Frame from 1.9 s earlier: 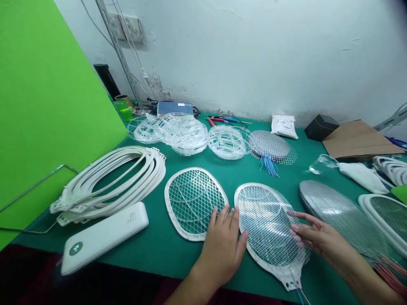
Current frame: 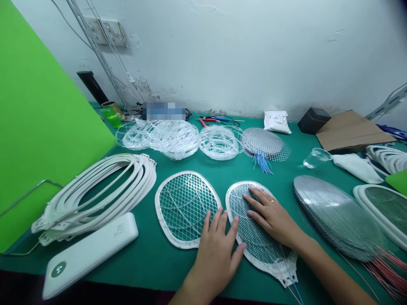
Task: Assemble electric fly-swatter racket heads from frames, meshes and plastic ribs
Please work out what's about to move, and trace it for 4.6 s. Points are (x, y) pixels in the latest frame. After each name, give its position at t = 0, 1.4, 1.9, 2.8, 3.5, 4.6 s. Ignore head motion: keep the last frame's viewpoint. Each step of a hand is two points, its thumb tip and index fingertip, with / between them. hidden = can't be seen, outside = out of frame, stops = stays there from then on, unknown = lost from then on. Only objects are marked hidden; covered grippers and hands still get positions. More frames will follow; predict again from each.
fine oval metal mesh with red wire: (259, 225) (261, 225) (264, 223) (269, 227) (285, 279) (260, 223)
left hand: (244, 243)/(242, 218) (249, 276)/(257, 263) (263, 284)/(270, 273) (277, 295)/(282, 287) (253, 263)/(253, 240) (253, 278)/(250, 260)
right hand: (250, 213)/(243, 195) (257, 240)/(248, 208) (299, 290)/(295, 295) (292, 222)/(292, 227) (303, 237)/(301, 211) (274, 207)/(271, 202)

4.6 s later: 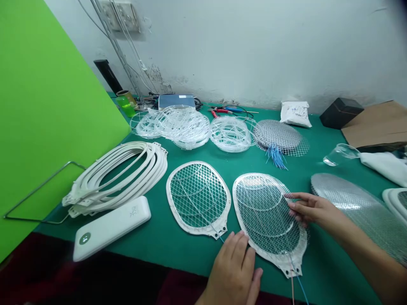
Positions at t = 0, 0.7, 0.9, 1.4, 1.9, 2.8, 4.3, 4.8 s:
fine oval metal mesh with red wire: (269, 217) (267, 214) (268, 214) (270, 213) (272, 214) (263, 210) (261, 207) (260, 205)
left hand: (260, 267)/(258, 250) (270, 277)/(264, 245) (270, 276)/(264, 244) (269, 277)/(265, 245) (261, 272)/(262, 240) (267, 275)/(264, 242) (265, 273)/(267, 241) (268, 266)/(268, 239)
right hand: (286, 202)/(283, 196) (286, 201)/(285, 192) (286, 201)/(283, 193) (288, 201)/(290, 190) (287, 201)/(287, 195) (282, 199)/(278, 188) (245, 212)/(235, 192) (249, 213)/(239, 190)

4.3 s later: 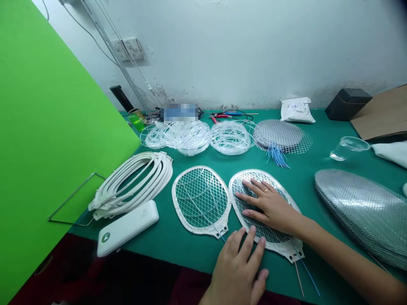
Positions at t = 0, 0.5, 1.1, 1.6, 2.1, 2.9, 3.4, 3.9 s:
left hand: (266, 271)/(267, 239) (267, 264)/(268, 237) (293, 272)/(289, 262) (284, 264)/(296, 249) (285, 263)/(291, 253) (296, 249)/(285, 236) (297, 253)/(287, 238) (304, 263)/(294, 256)
right hand: (245, 212)/(235, 193) (248, 213)/(238, 191) (263, 213)/(252, 195) (306, 275)/(292, 261) (307, 271)/(291, 259) (314, 271)/(297, 256) (312, 271)/(295, 258) outside/(306, 291)

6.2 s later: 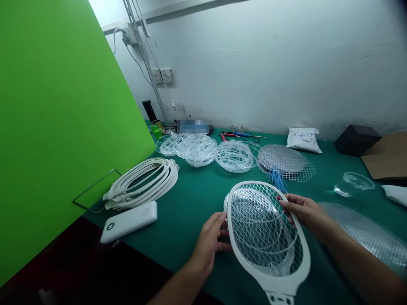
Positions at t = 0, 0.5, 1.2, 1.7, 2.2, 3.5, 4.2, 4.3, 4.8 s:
white racket frame half with diamond mesh: (266, 231) (266, 222) (272, 227) (274, 230) (235, 222) (235, 227) (273, 230) stops
left hand: (227, 212)/(234, 219) (232, 193)/(228, 191) (232, 194)/(233, 188) (232, 194)/(232, 189) (210, 201)/(213, 197) (212, 197)/(215, 192) (230, 195)/(229, 188) (230, 196)/(230, 189) (232, 197)/(232, 191)
right hand: (277, 202)/(276, 204) (264, 179)/(264, 185) (264, 188)/(264, 185) (265, 189)/(266, 186) (256, 200)/(249, 196) (259, 198)/(254, 195) (265, 189)/(265, 187) stops

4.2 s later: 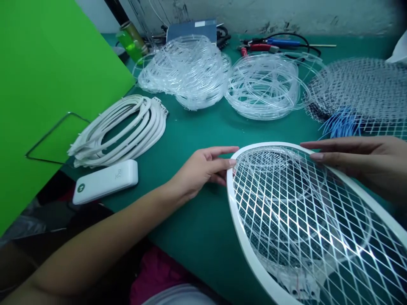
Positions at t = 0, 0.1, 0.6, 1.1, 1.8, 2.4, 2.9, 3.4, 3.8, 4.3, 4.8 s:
white racket frame half with diamond mesh: (312, 229) (311, 229) (313, 226) (299, 214) (286, 207) (285, 208) (284, 207) (287, 212) stops
left hand: (238, 162)/(239, 147) (238, 163)/(240, 149) (242, 165)/(243, 152) (249, 171)/(236, 164) (248, 174)/(237, 165) (239, 165)/(233, 165) (246, 270)/(261, 266) (254, 267)/(265, 265) (256, 268)/(262, 262) (254, 267)/(261, 263) (250, 263)/(265, 267)
right hand: (310, 154)/(304, 148) (308, 156)/(304, 149) (306, 157)/(303, 151) (305, 161)/(301, 155) (307, 169)/(301, 157) (351, 207)/(342, 190) (351, 263)/(347, 245) (350, 276)/(347, 250) (334, 280)/(337, 252) (327, 291)/(336, 257) (326, 289)/(340, 251)

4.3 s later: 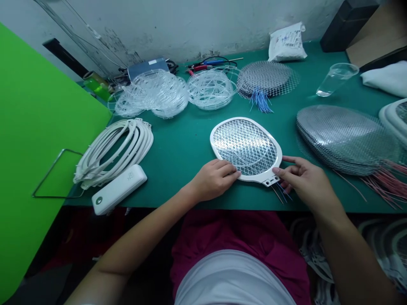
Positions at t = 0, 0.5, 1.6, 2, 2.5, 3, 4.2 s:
left hand: (238, 178)/(242, 176) (236, 179)/(244, 176) (237, 180)/(245, 176) (238, 181)/(245, 177) (227, 175)/(235, 170) (221, 152)/(224, 154) (238, 137)/(236, 122)
right hand: (272, 169)/(277, 159) (272, 169)/(279, 155) (272, 188)/(262, 178) (273, 189)/(263, 180) (258, 188)/(250, 178) (255, 185)/(249, 173) (237, 137)/(238, 118)

